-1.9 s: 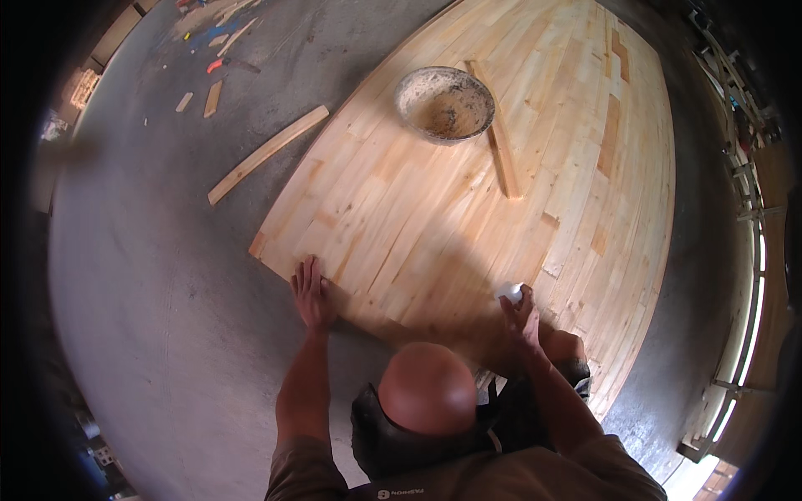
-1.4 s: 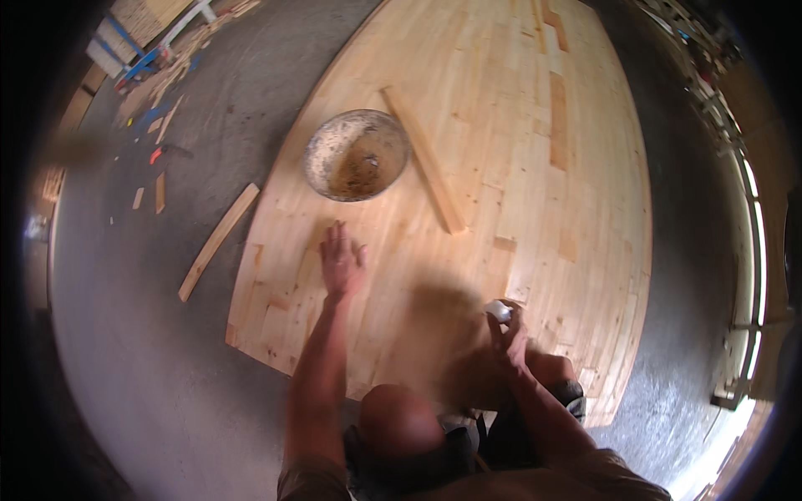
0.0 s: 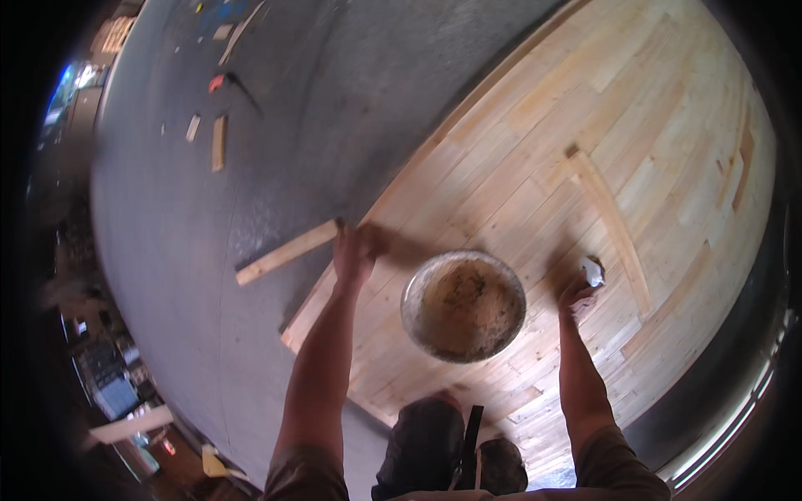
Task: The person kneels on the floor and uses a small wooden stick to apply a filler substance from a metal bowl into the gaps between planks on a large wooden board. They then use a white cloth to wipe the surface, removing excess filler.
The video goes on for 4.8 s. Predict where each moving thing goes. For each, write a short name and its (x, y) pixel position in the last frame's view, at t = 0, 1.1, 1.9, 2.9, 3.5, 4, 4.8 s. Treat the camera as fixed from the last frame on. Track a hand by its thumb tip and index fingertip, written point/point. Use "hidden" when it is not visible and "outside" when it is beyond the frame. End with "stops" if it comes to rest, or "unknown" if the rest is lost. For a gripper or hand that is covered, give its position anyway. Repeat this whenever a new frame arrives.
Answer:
metal bowl of filler: (464, 307) (614, 83) (615, 96) (641, 64) (705, 46) stops
small white glue bottle: (591, 272) (564, 275) (644, 212) (673, 144) (671, 150) (675, 155) (669, 146)
wooden strip: (287, 252) (287, 252) (287, 252) (287, 252) (287, 252) (287, 252) (453, 43)
left hand: (374, 251)/(355, 230) (576, 97)/(557, 95) (516, 174)/(506, 147) (605, 69)/(580, 75) (648, 109)/(648, 92) (374, 221)/(355, 232) (458, 128)/(436, 113)
right hand: (586, 274)/(597, 271) (562, 278)/(578, 268) (632, 216)/(654, 202) (666, 143)/(679, 144) (663, 146)/(673, 146) (664, 154)/(676, 160) (664, 143)/(674, 151)

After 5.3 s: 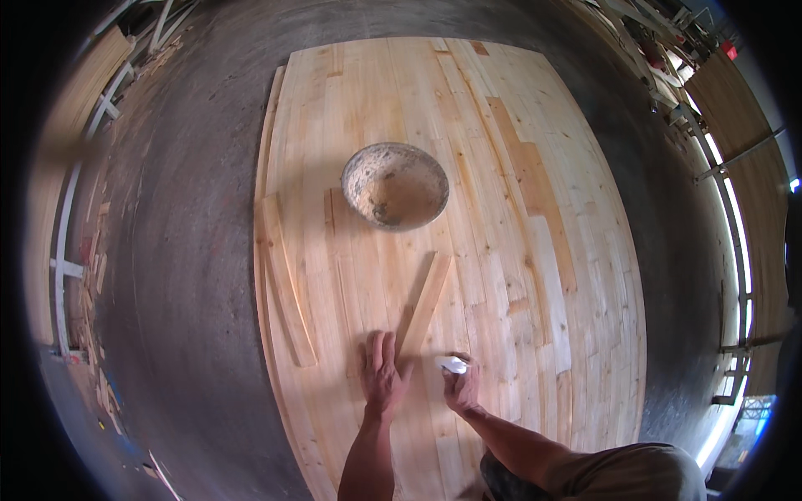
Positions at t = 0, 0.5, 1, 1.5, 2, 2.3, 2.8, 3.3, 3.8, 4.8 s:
metal bowl of filler: (395, 185) (395, 185) (395, 185) (395, 185) (388, 140) (404, 28) stops
small white glue bottle: (454, 364) (471, 151) (468, 163) (469, 156) (468, 157) (470, 157) (464, 143) (353, 72) (353, 73) (346, 66)
wooden strip: (422, 313) (422, 313) (422, 313) (201, 311) (209, 258) stops
wooden strip: (284, 282) (284, 282) (284, 282) (284, 282) (284, 282) (284, 282) (284, 282) (284, 282) (273, 223) (266, 129)
left hand: (416, 365)/(394, 335) (412, 370)/(391, 346) (428, 373)/(403, 347) (215, 342)/(192, 322) (355, 212)/(350, 224) (361, 118)/(350, 119) (318, 168)/(305, 153) (328, 175)/(313, 163) (303, 191)/(271, 195) (267, 139)/(256, 133)
right hand: (449, 363)/(458, 353) (470, 171)/(474, 165) (469, 185)/(472, 176) (464, 176)/(473, 172) (463, 176)/(473, 171) (464, 175)/(476, 173) (460, 164)/(471, 168) (355, 89)/(366, 83) (349, 90)/(360, 87) (370, 82)/(368, 72)

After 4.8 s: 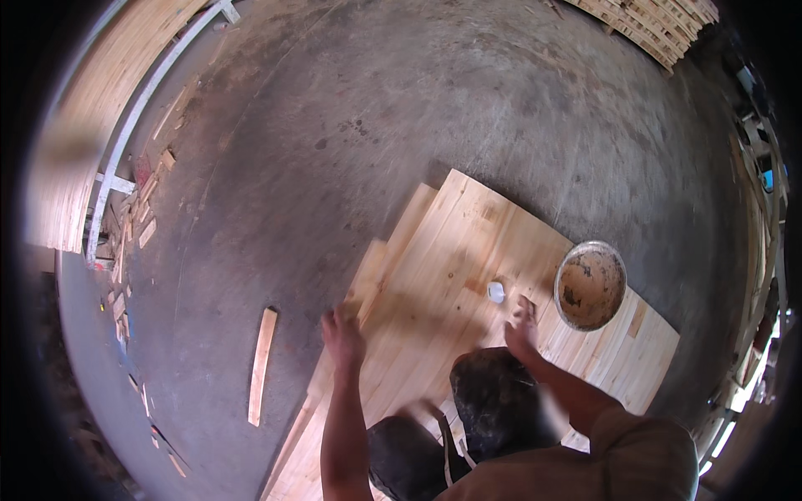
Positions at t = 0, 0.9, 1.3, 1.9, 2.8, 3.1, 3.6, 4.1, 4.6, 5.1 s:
wooden strip: (360, 294) (421, 207) (416, 212) (416, 219) (414, 222) (414, 224) (416, 217) stops
left hand: (354, 322)/(343, 306) (403, 219)/(403, 214) (378, 262)/(378, 257) (372, 282)/(373, 273) (386, 284)/(374, 274) (383, 287)/(372, 278) (382, 277)/(376, 279) (385, 279)/(376, 280) (387, 275)/(381, 263) (395, 266)/(386, 256)
right hand: (505, 315)/(516, 295) (443, 167)/(445, 162) (447, 168)/(448, 166) (452, 168)/(454, 165) (455, 165)/(456, 162) (454, 166)/(455, 164) stops

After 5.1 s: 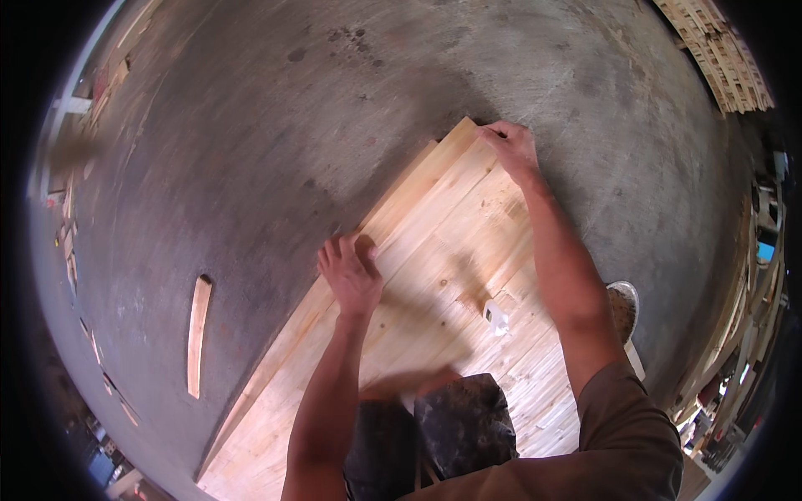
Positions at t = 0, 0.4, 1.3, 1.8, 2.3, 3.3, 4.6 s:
left hand: (368, 248)/(358, 234) (370, 245)/(360, 234) (374, 247)/(358, 233) (371, 242)/(360, 235) (362, 238)/(343, 232) (372, 242)/(356, 234) (377, 237)/(364, 218)
right hand: (477, 129)/(480, 130) (481, 129)/(482, 129) (479, 129)/(481, 131) (477, 130)/(481, 125) (586, 321)/(584, 315) (423, 203)/(436, 159) (478, 136)/(477, 131)

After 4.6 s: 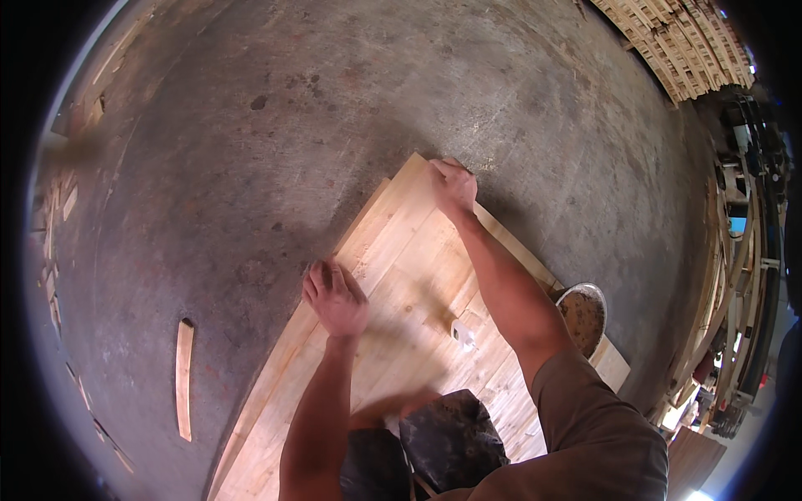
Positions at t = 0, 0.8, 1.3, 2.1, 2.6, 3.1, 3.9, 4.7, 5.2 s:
small white glue bottle: (462, 336) (462, 336) (462, 336) (411, 260) (414, 234) (431, 206) (436, 198) (397, 281) (401, 290)
right hand: (429, 168)/(428, 164) (399, 159)/(430, 128) (466, 176)/(494, 153) (407, 268)/(413, 250) (410, 241)/(417, 230) (425, 211)/(435, 205) (427, 204)/(436, 196) (400, 288)/(399, 268) (394, 232)/(405, 224)

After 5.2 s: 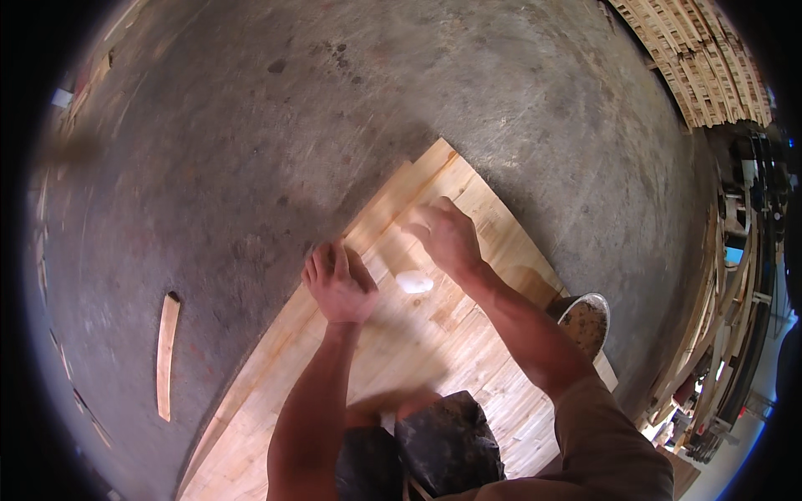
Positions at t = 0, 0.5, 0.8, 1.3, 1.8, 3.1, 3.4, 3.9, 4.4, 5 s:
wooden strip: (395, 198) (392, 198) (389, 198) (391, 193) (391, 195) (364, 209) stops
left hand: (352, 258)/(341, 238) (349, 258)/(339, 238) (347, 254)/(338, 237) (345, 256)/(338, 239) (344, 254)/(339, 237) (333, 259)/(327, 237) (279, 318)/(280, 288) (292, 309)/(280, 293) (295, 316)/(281, 301) (299, 321)/(288, 302)
right hand: (409, 220)/(421, 212) (401, 214)/(425, 214) (403, 213)/(425, 215) (465, 148)/(461, 147) (451, 153)/(449, 151) (447, 322)/(467, 295) (451, 318)/(473, 291) (503, 327)/(516, 308) (545, 319)/(544, 319) (357, 314)/(351, 298)

